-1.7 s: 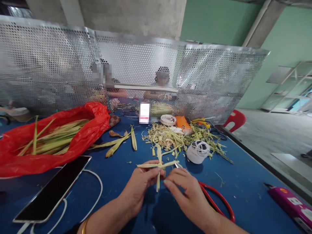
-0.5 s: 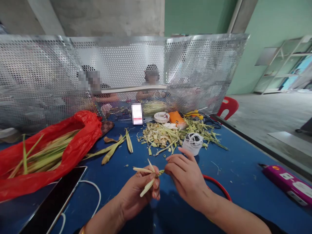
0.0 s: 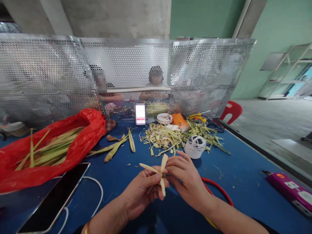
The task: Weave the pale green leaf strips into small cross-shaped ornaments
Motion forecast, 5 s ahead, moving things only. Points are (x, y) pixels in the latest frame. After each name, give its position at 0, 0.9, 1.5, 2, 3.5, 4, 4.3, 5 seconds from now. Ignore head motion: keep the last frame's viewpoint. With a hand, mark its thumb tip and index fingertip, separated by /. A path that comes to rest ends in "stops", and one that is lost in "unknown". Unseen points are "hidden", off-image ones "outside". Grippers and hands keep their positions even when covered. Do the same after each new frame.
cross-shaped woven leaf ornament: (161, 174) (164, 184) (166, 184) (160, 173) (163, 172) (158, 171) (163, 173) (161, 170)
left hand: (164, 174)/(165, 175) (170, 181)/(170, 188) (175, 181)/(173, 203) (166, 171)/(167, 169) (168, 173)/(166, 168) (161, 171)/(160, 165) (166, 176)/(167, 174) (162, 169)/(162, 167)
right hand: (167, 172)/(163, 175) (168, 169)/(169, 177) (169, 177)/(169, 183) (170, 177)/(165, 179) (165, 173)/(165, 179) (169, 177)/(160, 178) (168, 172)/(167, 176) (165, 173)/(166, 171)

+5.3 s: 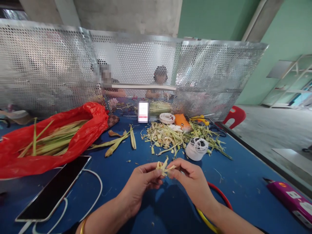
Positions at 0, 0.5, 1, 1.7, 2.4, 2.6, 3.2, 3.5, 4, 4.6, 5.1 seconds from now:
cross-shaped woven leaf ornament: (163, 170) (164, 172) (163, 172) (163, 174) (164, 173) (164, 173) (165, 175) (165, 174) (166, 174) (165, 177) (162, 173)
left hand: (164, 170)/(165, 167) (168, 173)/(161, 172) (166, 173)/(160, 174) (165, 174)/(162, 176) (166, 175)/(165, 177) (166, 175)/(165, 176) (166, 176)/(167, 178) (168, 174)/(165, 176) (167, 178)/(167, 181) (167, 180)/(165, 178) (162, 173)/(158, 175)
right hand: (170, 169)/(169, 172) (168, 170)/(167, 173) (170, 171)/(167, 173) (170, 176)/(168, 179) (169, 173)/(169, 173) (168, 172)/(168, 167) (165, 172)/(165, 175) (166, 173)/(166, 173) (167, 173)/(167, 177) (167, 174)/(168, 177) (163, 178)/(162, 178)

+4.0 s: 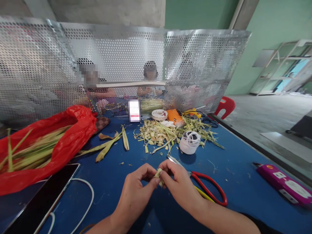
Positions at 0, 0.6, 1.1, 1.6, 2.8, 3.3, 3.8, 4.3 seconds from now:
cross-shaped woven leaf ornament: (159, 174) (158, 178) (154, 173) (158, 176) (165, 189) (156, 177) (153, 168) (151, 169)
left hand: (160, 178)/(160, 182) (160, 180)/(158, 178) (155, 174)/(150, 176) (161, 175)/(159, 180) (172, 191)/(166, 203) (162, 175)/(161, 184) (155, 168)/(158, 178) (156, 168)/(157, 177)
right hand: (160, 173)/(160, 177) (159, 174)/(161, 177) (155, 179)/(154, 179) (159, 172)/(161, 166) (158, 174)/(161, 181) (163, 166)/(163, 172) (148, 183)/(148, 187) (148, 185)/(150, 192)

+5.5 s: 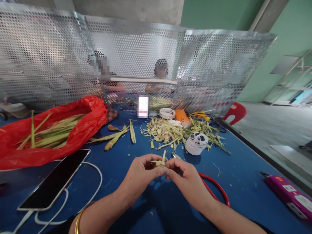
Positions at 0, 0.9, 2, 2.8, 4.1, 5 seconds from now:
cross-shaped woven leaf ornament: (161, 164) (161, 162) (164, 174) (168, 187) (160, 158) (159, 158)
left hand: (168, 170)/(166, 163) (165, 163)/(162, 159) (171, 176)/(169, 177) (174, 185)/(170, 197) (163, 160)/(162, 154) (158, 161)/(161, 157)
right hand: (165, 168)/(165, 174) (167, 169)/(169, 178) (170, 163)/(169, 168) (166, 167)/(168, 175) (161, 173)/(161, 179) (165, 164)/(169, 172)

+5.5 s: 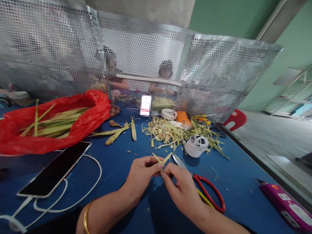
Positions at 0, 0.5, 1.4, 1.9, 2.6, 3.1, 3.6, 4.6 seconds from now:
cross-shaped woven leaf ornament: (162, 164) (166, 177) (168, 180) (167, 178) (164, 176) (161, 162) (163, 168) (159, 162)
left hand: (167, 164)/(166, 164) (170, 175)/(170, 184) (173, 176)/(170, 190) (171, 174)/(172, 184) (171, 171)/(168, 184) (163, 157)/(165, 169) (167, 163)/(164, 178) (164, 158)/(165, 161)
right hand: (163, 173)/(166, 183) (166, 168)/(166, 170) (166, 164)/(170, 170) (170, 159)/(169, 164) (171, 162)/(171, 168) (176, 158)/(170, 156) (170, 170)/(164, 173) (169, 167)/(165, 171)

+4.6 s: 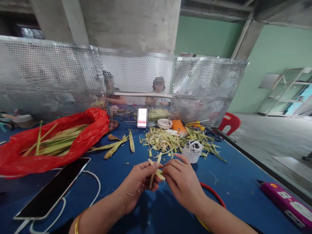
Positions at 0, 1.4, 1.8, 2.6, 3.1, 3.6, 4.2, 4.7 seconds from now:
cross-shaped woven leaf ornament: (156, 169) (164, 176) (164, 184) (158, 168) (160, 171) (161, 182) (160, 179) (158, 173)
left hand: (159, 164)/(162, 168) (168, 178)/(169, 177) (169, 183)/(168, 196) (162, 170)/(163, 164) (157, 166)/(168, 168) (168, 178)/(167, 182) (165, 175)/(166, 181) (162, 170)/(161, 171)
right hand: (166, 173)/(162, 178) (170, 164)/(164, 162) (167, 170)/(169, 177) (159, 179)/(162, 186) (167, 165)/(167, 170) (165, 170)/(167, 176) (163, 170)/(165, 175) (163, 175)/(164, 181)

